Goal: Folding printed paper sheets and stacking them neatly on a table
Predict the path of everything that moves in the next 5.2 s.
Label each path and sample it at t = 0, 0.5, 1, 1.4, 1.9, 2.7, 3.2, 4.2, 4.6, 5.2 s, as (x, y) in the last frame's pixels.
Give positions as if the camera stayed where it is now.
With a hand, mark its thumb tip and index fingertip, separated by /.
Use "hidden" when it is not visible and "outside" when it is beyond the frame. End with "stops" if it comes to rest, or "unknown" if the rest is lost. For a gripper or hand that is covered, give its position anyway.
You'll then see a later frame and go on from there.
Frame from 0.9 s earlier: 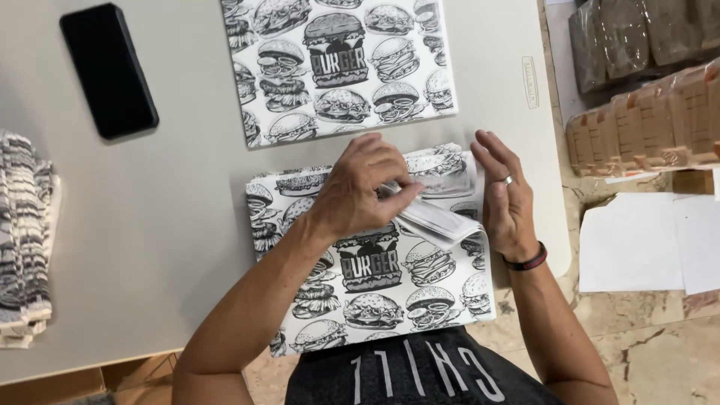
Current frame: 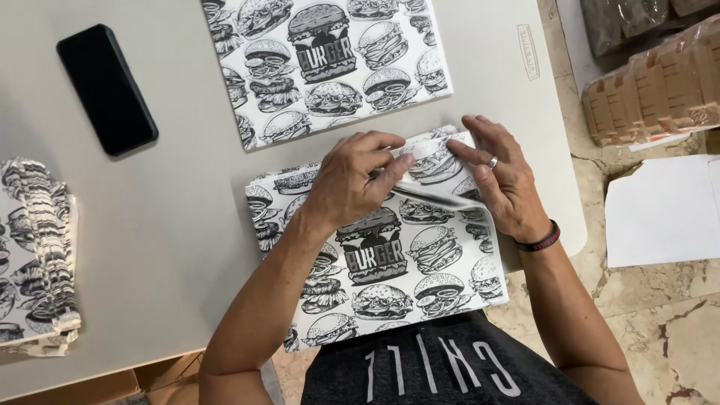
left hand: (411, 160)/(394, 182) (411, 161)/(395, 186) (410, 167)/(396, 176) (378, 199)/(377, 181) (357, 200)/(364, 190) (394, 170)/(378, 198) (398, 189)/(402, 168) (406, 195)/(387, 198) (409, 209)/(397, 191) (406, 194)/(396, 187)
right hand: (479, 168)/(450, 141) (475, 163)/(455, 139) (514, 144)/(472, 104) (393, 143)/(418, 164) (399, 159)/(399, 157) (496, 172)/(473, 148) (477, 178)/(452, 155) (477, 184)/(447, 158) (499, 177)/(464, 146) (485, 186)/(452, 156)

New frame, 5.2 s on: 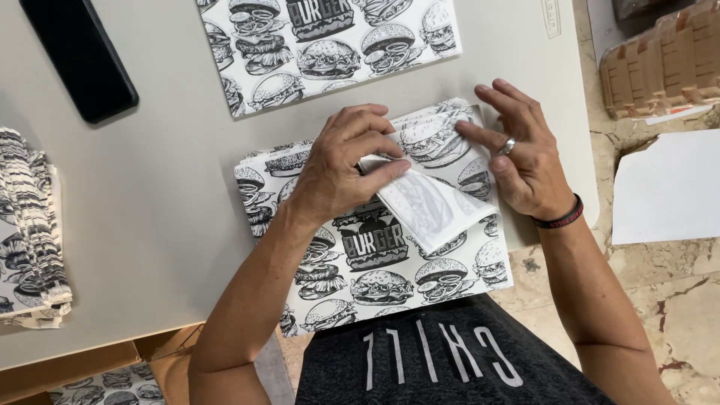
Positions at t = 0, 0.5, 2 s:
left hand: (408, 168)/(396, 160) (397, 171)/(379, 177) (406, 165)/(396, 156)

